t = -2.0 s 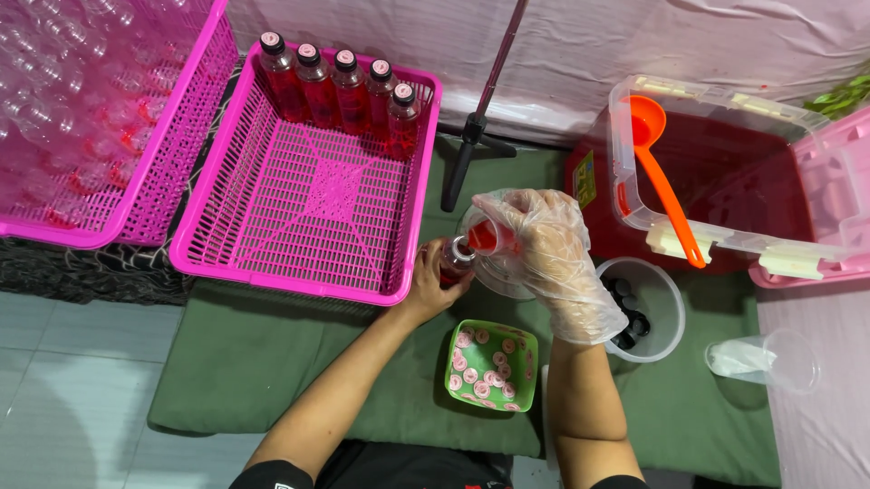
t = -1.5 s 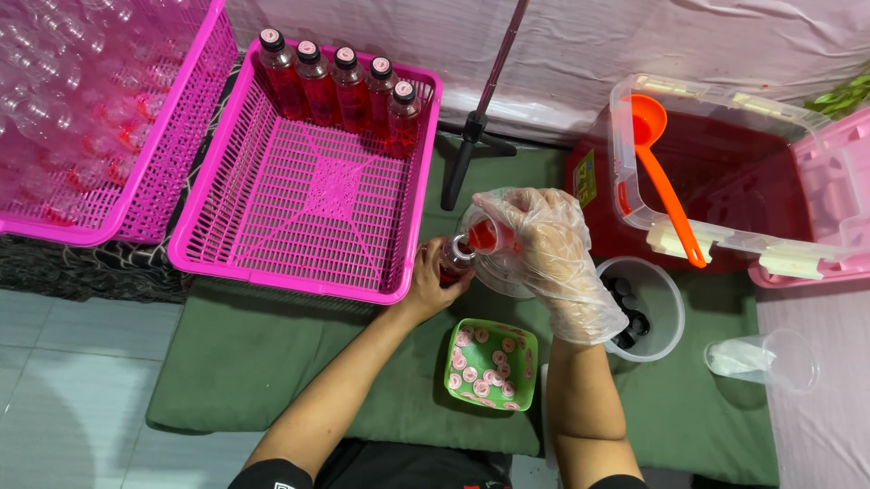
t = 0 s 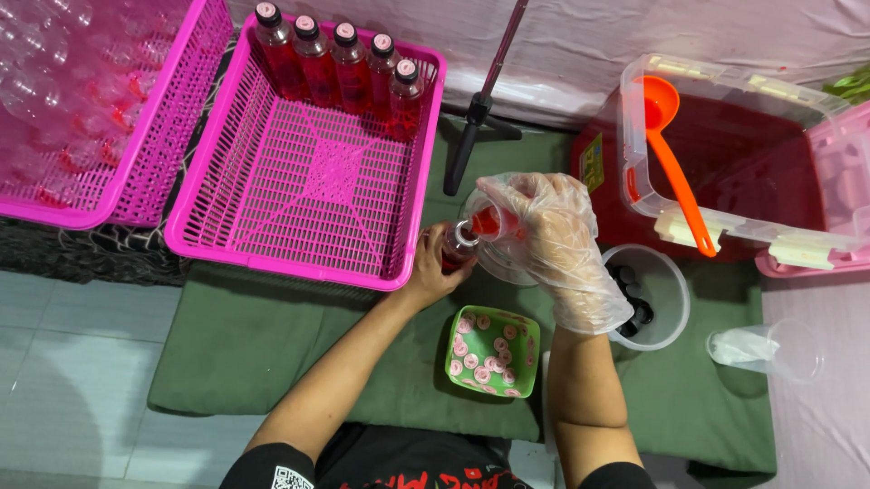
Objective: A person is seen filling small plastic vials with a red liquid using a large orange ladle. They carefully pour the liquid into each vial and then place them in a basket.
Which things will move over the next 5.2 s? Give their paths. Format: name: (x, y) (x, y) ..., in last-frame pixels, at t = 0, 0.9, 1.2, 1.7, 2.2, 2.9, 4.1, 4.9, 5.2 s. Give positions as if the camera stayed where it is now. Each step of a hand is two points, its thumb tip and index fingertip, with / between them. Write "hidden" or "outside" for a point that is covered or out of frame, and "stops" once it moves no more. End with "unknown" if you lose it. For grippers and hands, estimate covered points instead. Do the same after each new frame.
clear plastic measuring cylinder: (504, 223) (505, 221) (505, 222) (505, 221) (504, 220) (504, 222) (508, 219) (519, 208) (519, 211)
right hand: (485, 238)/(494, 200) (482, 240)/(491, 196) (479, 241)/(491, 195) (476, 243)/(492, 194) (471, 234)/(489, 192) (475, 231)/(494, 197) (472, 237)/(483, 197) (507, 227)/(523, 190) (499, 227)/(529, 195)

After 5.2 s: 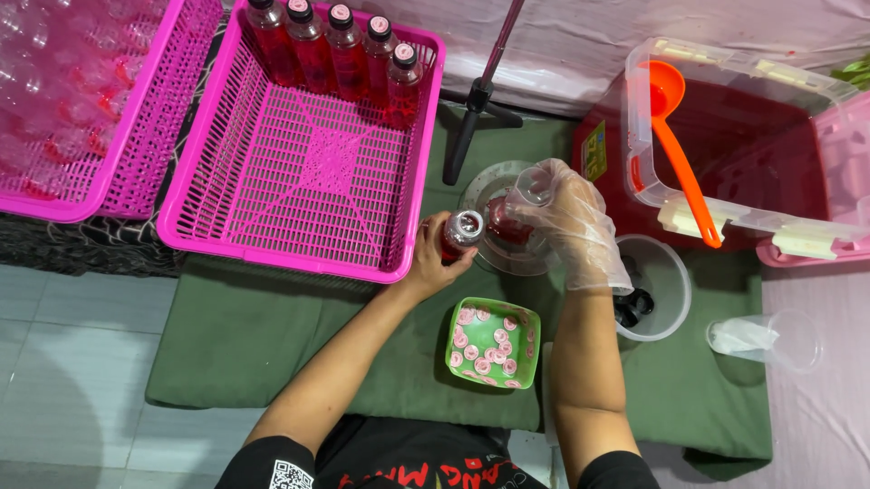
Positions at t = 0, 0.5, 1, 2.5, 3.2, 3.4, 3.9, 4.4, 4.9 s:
large orange ladle: (673, 149) (672, 148) (683, 143) (733, 175) (764, 185) (757, 188) (702, 198) (677, 204) (663, 205)
right hand: (502, 216)/(532, 183) (701, 196)/(727, 194) (705, 210)/(708, 187) (765, 179)/(750, 163) (837, 214)/(797, 193) (838, 225)/(798, 201) (774, 212)/(729, 193) (725, 198)/(686, 185) (705, 194)/(664, 199)

